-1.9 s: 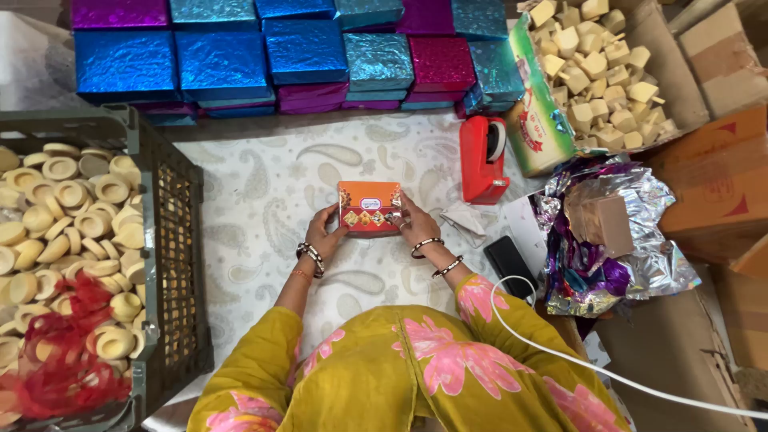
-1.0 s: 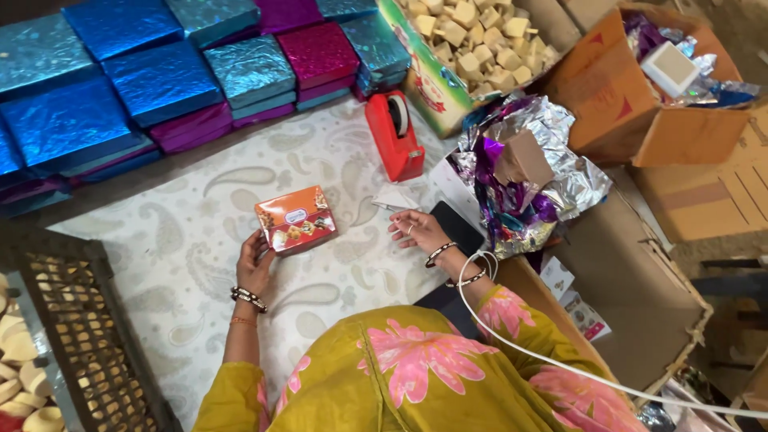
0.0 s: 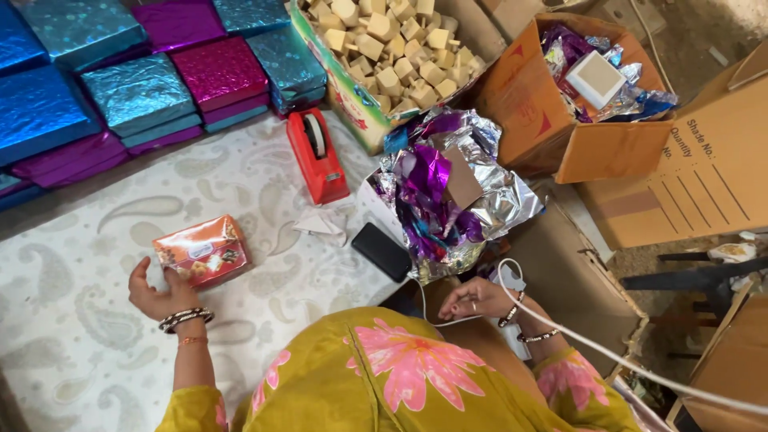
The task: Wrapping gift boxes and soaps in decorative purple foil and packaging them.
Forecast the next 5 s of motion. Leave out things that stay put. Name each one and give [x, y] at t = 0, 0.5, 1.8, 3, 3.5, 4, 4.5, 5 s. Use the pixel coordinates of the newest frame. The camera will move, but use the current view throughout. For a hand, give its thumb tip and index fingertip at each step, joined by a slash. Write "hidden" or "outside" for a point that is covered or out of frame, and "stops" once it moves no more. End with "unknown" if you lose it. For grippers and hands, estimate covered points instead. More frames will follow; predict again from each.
plain brown block: [460, 178] [460, 178] [444, 173] [456, 171] [458, 174] [454, 162] [513, 160] [456, 220]
left hand: [168, 270]/[147, 262] [288, 224]/[278, 206] [431, 207]/[411, 183] [430, 204]/[420, 175] [446, 229]/[436, 186] [453, 235]/[445, 197] [430, 207]/[451, 176] [444, 179]/[438, 172]
right hand: [456, 310]/[446, 313] [598, 262]/[565, 260] [450, 187]/[472, 163] [454, 180]/[476, 163] [456, 181]/[476, 167] [474, 173]/[480, 150] [534, 169]/[536, 155] [479, 239]/[479, 208]

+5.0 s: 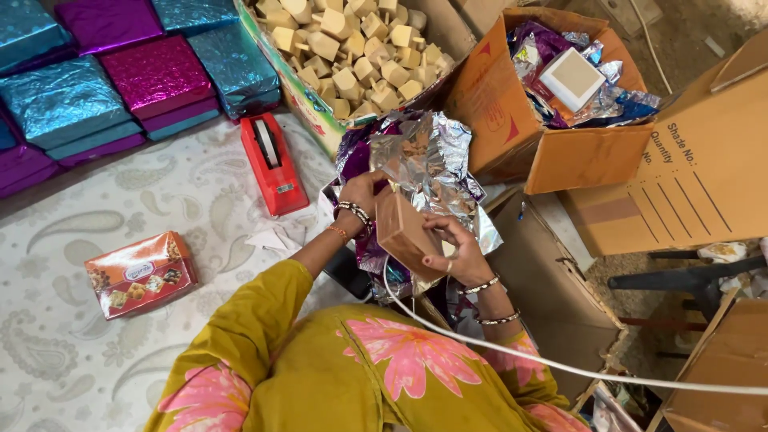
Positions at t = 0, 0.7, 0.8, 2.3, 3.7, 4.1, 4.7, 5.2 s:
plain brown block: [408, 234] [441, 163] [441, 166] [378, 173] stops
purple and silver foil sheet: hidden hidden hidden hidden [469, 218] [493, 227] [545, 215] [571, 215]
left hand: [395, 189]/[391, 182] [384, 234]/[383, 197] [382, 235]/[379, 191] [408, 245]/[418, 239] [401, 234]/[396, 218] [391, 242]/[385, 229] stops
right hand: [423, 259]/[426, 225] [442, 172]/[458, 160] [440, 171]/[457, 162] [380, 193]/[395, 160] [505, 207]/[500, 204] [551, 205]/[546, 205] [597, 201]/[594, 196] [654, 211]/[651, 206]

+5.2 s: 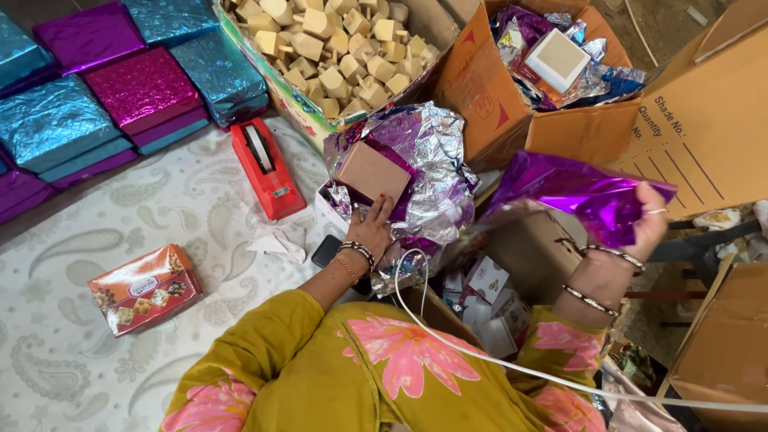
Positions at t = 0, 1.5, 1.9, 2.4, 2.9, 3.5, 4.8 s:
purple and silver foil sheet: [564, 198] [367, 172] [369, 170] [367, 193] [307, 181] [314, 192] [131, 303]
crumpled purple foil scrap: hidden [449, 282] [456, 287] [500, 259] [550, 243] [477, 261] [466, 267]
left hand: [387, 236]/[382, 227] [294, 172]/[303, 167] [290, 168]/[300, 165] [282, 177]/[286, 172] [225, 178]/[233, 165] [222, 191]/[234, 177] [41, 332]/[53, 309]
right hand: [647, 188]/[644, 183] [505, 180]/[503, 173] [456, 261]/[465, 236] [509, 210]/[509, 206] [559, 200]/[565, 196] [487, 269]/[490, 273] [421, 344]/[424, 345]

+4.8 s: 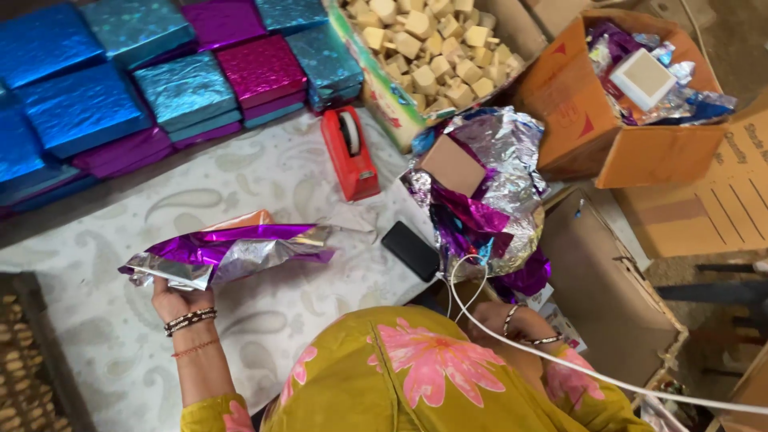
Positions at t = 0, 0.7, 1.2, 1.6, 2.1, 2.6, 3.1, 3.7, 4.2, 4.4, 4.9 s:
orange printed box with white underside: [244, 221] [244, 221] [210, 248] [250, 203] [257, 202] [164, 241] stops
purple and silver foil sheet: [228, 252] [199, 308] [210, 315] [215, 308] [226, 300] [214, 266] [222, 261] [207, 267] [228, 257] [230, 254] [245, 239]
left hand: [157, 264]/[168, 246] [113, 326]/[119, 313] [125, 328]/[130, 316] [132, 325]/[137, 313] [142, 312]/[147, 303] [172, 250]/[166, 241] [238, 280]/[191, 265] [193, 290]/[175, 275] [234, 297]/[219, 269] stops
right hand: [480, 329]/[482, 332] [311, 268]/[308, 252] [225, 273]/[195, 249] [258, 228]/[247, 199] [281, 222]/[276, 187] [234, 295]/[224, 283] [232, 291]/[224, 268] [240, 284]/[233, 265] [268, 265]/[268, 259] [277, 252]/[282, 250] [292, 253]/[294, 240]

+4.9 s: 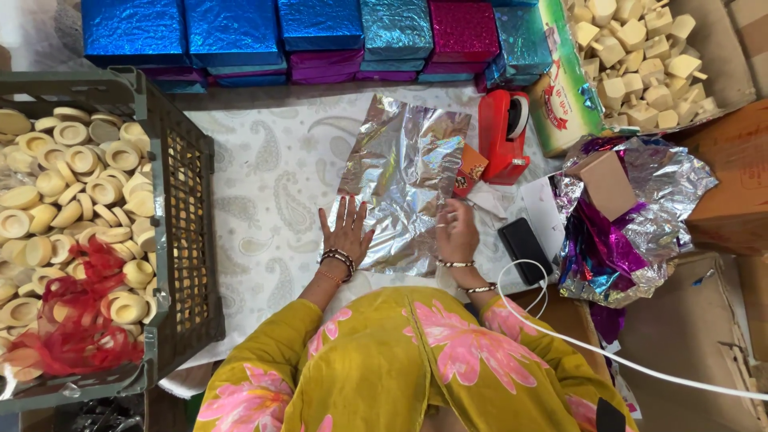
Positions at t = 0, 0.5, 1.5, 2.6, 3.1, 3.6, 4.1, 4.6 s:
orange printed box with white underside: [468, 169] [468, 169] [450, 165] [436, 159] [365, 179] [374, 199] stops
purple and silver foil sheet: [402, 186] [384, 185] [383, 195] [383, 195] [383, 195] [384, 197] [381, 196] [377, 198]
left hand: [370, 233]/[363, 203] [371, 235]/[357, 206] [380, 238]/[376, 208] [380, 238]/[376, 208] [378, 238]/[374, 207] [359, 225]/[361, 205] [339, 195]/[322, 172] [360, 248]/[348, 216]
right hand: [442, 216]/[449, 205] [391, 238]/[387, 215] [447, 168]/[469, 152] [455, 161]/[464, 149] [381, 192]/[379, 165] [404, 218]/[397, 192] [393, 226]/[390, 197] [383, 226]/[380, 202]

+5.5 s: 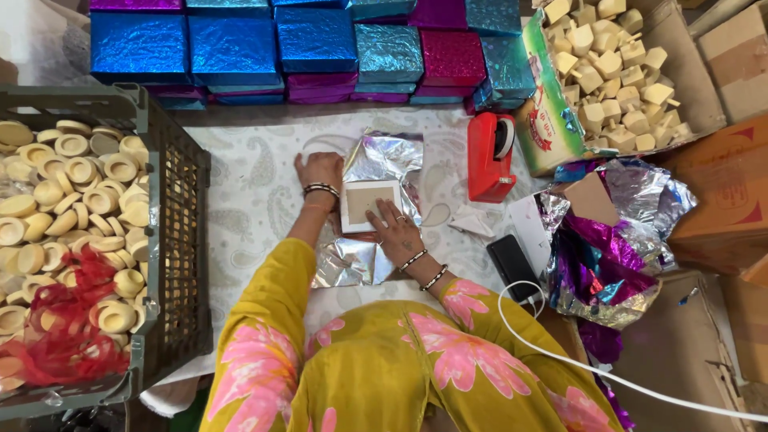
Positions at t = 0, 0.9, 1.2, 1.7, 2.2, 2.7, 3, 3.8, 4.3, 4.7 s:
purple and silver foil sheet: [372, 210] [367, 211] [371, 203] [375, 198] [372, 201] [372, 198] [371, 197] [371, 197] [375, 196] [378, 195]
left hand: [341, 163]/[340, 159] [362, 282]/[368, 269] [367, 259]/[370, 253] [364, 207]/[365, 205] [333, 217]/[333, 209] [330, 200]/[324, 202] [380, 235]/[388, 228] [373, 222]/[374, 197] [361, 194]/[359, 165] [366, 157]/[332, 114]
right hand: [377, 236]/[369, 211] [379, 233]/[367, 210] [378, 228]/[381, 213] [400, 219]/[401, 212] [402, 200]/[404, 201] [400, 196]/[402, 197] [402, 197]/[402, 196] [409, 193]/[411, 185] [381, 217]/[376, 205] [383, 218]/[379, 207]

